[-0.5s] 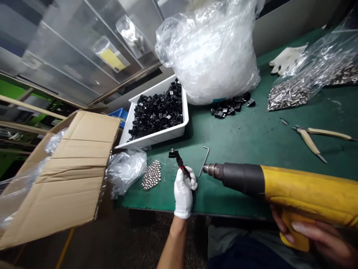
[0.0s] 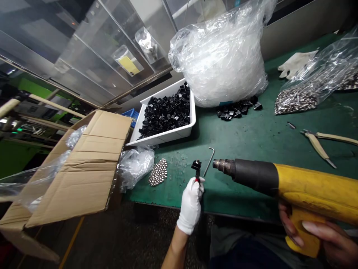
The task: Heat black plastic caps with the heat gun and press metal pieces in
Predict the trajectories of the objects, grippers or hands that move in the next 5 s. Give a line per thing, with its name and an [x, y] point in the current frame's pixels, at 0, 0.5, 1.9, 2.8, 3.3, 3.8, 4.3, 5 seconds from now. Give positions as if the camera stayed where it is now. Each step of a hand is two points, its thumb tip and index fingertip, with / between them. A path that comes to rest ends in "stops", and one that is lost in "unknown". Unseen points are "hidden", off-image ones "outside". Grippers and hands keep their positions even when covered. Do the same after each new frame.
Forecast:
yellow and black heat gun: [285, 184] [292, 184] [296, 183] [292, 183] [292, 182] [291, 182] [289, 181] [294, 180]
red and black pliers: [197, 178] [206, 180] [203, 176] stops
black plastic cap with metal insert: [196, 164] [202, 158] [210, 165] stops
left hand: [198, 181]/[204, 183] [205, 179]/[216, 184] [208, 177]/[208, 173] [206, 178]/[208, 181] [206, 177]/[206, 183] stops
right hand: [306, 219]/[281, 211] [308, 216]/[283, 208] [308, 216]/[289, 208] stops

